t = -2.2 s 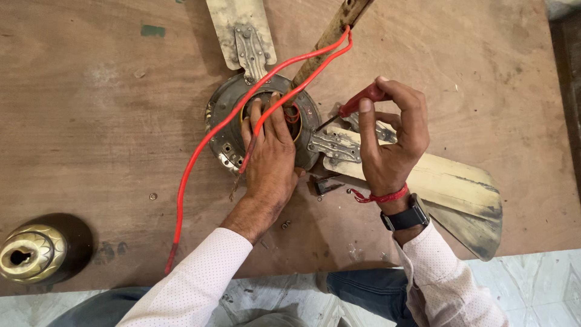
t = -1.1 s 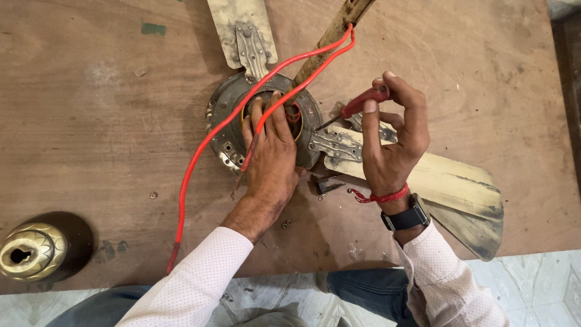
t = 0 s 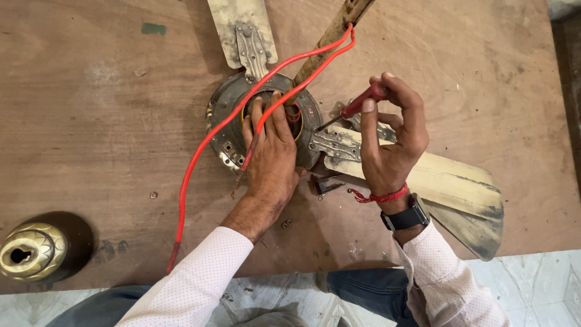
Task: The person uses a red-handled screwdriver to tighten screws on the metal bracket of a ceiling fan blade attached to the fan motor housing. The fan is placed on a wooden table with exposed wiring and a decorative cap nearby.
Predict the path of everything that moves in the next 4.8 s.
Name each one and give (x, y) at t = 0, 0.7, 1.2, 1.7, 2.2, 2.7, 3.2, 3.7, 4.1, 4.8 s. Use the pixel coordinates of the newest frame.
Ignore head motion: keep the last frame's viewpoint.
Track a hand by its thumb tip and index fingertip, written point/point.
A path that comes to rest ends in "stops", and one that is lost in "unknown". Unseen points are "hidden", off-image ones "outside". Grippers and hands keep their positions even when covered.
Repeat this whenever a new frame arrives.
red-handled screwdriver: (354, 105) (353, 106) (353, 105) (355, 105) (358, 106) (360, 106) (375, 107) (372, 114) (355, 133) (346, 123)
right hand: (369, 99)/(385, 78) (361, 102)/(383, 83) (361, 102)/(384, 80) (367, 100)/(385, 80) (375, 101)/(389, 79) (380, 100)/(394, 81) (396, 97)/(407, 79) (357, 108)/(360, 98) (344, 135)/(344, 124) (338, 123)/(335, 112)

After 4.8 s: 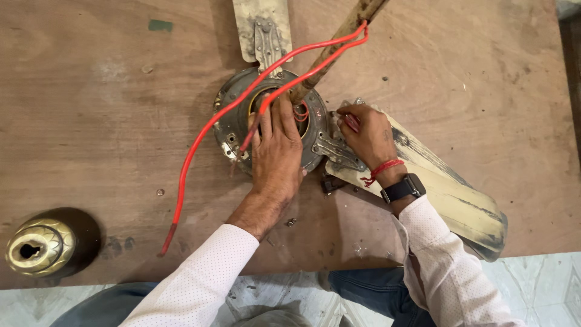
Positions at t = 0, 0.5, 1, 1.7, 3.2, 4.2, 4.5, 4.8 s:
red-handled screwdriver: (351, 123) (344, 115) (350, 116) (347, 156) (335, 220) (318, 208) (363, 172) (386, 138)
left hand: (302, 165)/(282, 93) (303, 165)/(287, 92) (301, 160)/(292, 91) (297, 152)/(288, 87) (302, 162)/(291, 96) (305, 161)/(289, 92) (288, 140)/(290, 89) (299, 158)/(292, 95)
right hand: (343, 122)/(341, 111) (339, 117)/(338, 109) (344, 118)/(345, 114) (327, 171)/(330, 168) (298, 220)/(298, 212) (300, 223)/(306, 211) (355, 136)/(341, 146) (442, 101)/(409, 117)

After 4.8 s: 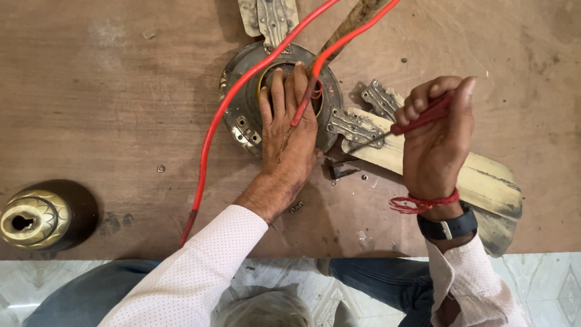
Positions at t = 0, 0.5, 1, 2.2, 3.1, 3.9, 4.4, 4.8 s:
red-handled screwdriver: (404, 126) (387, 111) (382, 113) (364, 111) (374, 118) (373, 126) (373, 117) (374, 112)
left hand: (306, 143)/(305, 75) (310, 115)/(301, 71) (301, 126)/(301, 74) (308, 137)/(303, 77) (297, 126)/(301, 68) (301, 128)/(300, 67) (300, 132)/(300, 69) (308, 140)/(300, 71)
right hand: (470, 88)/(432, 104) (449, 91)/(424, 94) (441, 94)/(415, 97) (397, 94)/(381, 75) (438, 88)/(418, 112) (454, 93)/(412, 133) (439, 78)/(408, 109) (436, 66)/(412, 101)

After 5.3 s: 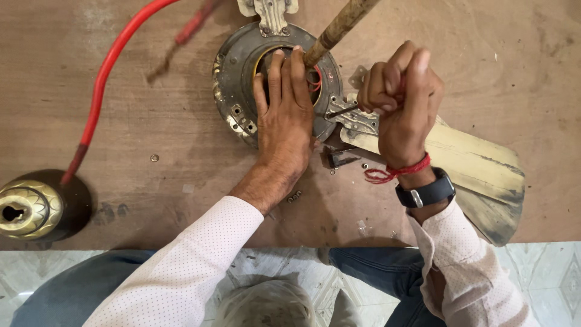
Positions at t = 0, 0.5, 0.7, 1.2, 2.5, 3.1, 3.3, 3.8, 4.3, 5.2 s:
red-handled screwdriver: (370, 104) (380, 94) (380, 96) (366, 112) (372, 94) stops
left hand: (303, 127)/(299, 55) (297, 121)/(294, 50) (296, 118)/(294, 49) (296, 119)/(296, 51) (299, 119)/(295, 49) (302, 117)/(294, 43) (310, 130)/(296, 52) stops
right hand: (428, 54)/(397, 94) (457, 47)/(420, 61) (454, 60)/(415, 59) (444, 64)/(398, 75) (385, 80)/(406, 60) (393, 79)/(412, 56) (390, 77)/(408, 59) (401, 77)/(416, 63) (412, 75)/(419, 56) (401, 74)/(410, 60)

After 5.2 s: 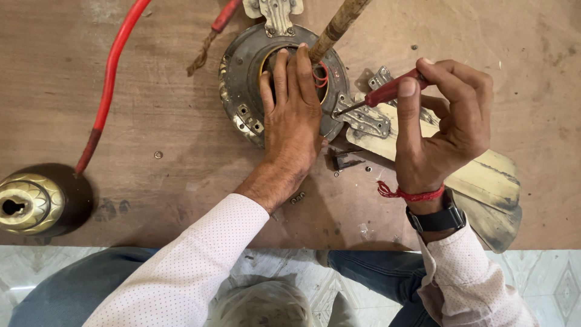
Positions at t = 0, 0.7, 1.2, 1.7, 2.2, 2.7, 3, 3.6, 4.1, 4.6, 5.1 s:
left hand: (306, 121)/(304, 50) (316, 126)/(303, 49) (316, 131)/(304, 49) (312, 125)/(304, 48) (312, 127)/(302, 49) (312, 126)/(302, 50) (309, 123)/(302, 49) (315, 129)/(303, 51) stops
right hand: (412, 76)/(423, 62) (427, 77)/(431, 61) (419, 76)/(426, 68) (419, 75)/(423, 64) (421, 76)/(431, 57) (424, 79)/(429, 63) (432, 80)/(433, 60) (433, 79)/(430, 64) (435, 75)/(438, 58) (436, 76)/(439, 63) (436, 75)/(442, 64)

